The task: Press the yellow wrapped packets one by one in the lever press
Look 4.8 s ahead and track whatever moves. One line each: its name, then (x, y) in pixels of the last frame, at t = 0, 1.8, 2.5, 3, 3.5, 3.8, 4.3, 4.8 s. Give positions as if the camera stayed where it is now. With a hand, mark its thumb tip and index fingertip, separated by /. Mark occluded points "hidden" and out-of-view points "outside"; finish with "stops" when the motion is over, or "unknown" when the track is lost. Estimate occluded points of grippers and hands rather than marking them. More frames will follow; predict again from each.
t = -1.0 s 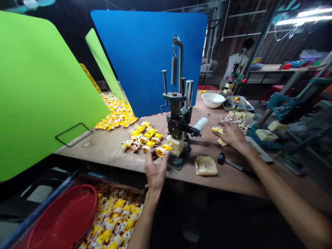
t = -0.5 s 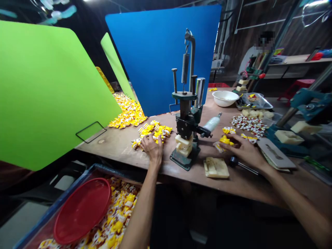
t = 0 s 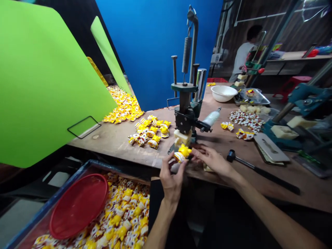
yellow wrapped packet: (182, 154) (149, 127) hidden hidden hidden hidden hidden hidden
yellow wrapped packet: (227, 127) hidden (177, 147) (179, 145) (177, 147) (170, 144) hidden hidden
yellow wrapped packet: (245, 135) (245, 135) (245, 135) (245, 135) (245, 135) (234, 137) (224, 138) (177, 144)
press lever with white handle: (211, 119) (211, 119) (211, 119) (211, 117) (200, 122) (211, 119) stops
left hand: (186, 162)/(177, 153) (154, 124)/(148, 123) (180, 156)/(171, 146) (190, 149)/(167, 137) (184, 146)/(175, 139) (173, 144)/(165, 142) (163, 133)/(157, 131) (180, 149)/(170, 143)

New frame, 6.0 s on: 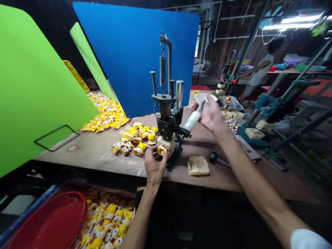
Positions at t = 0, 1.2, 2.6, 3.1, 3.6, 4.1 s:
press lever with white handle: (192, 121) (195, 128) (195, 128) hidden hidden hidden
bunch of yellow wrapped packets: (134, 139) (131, 142) (127, 139) outside outside hidden
left hand: (168, 153)/(160, 150) (135, 152)/(122, 143) (126, 144)/(121, 136) outside outside outside
right hand: (187, 100)/(186, 108) (138, 146)/(142, 131) (138, 141)/(138, 130) (73, 230)/(62, 218) outside (61, 247)/(57, 229)

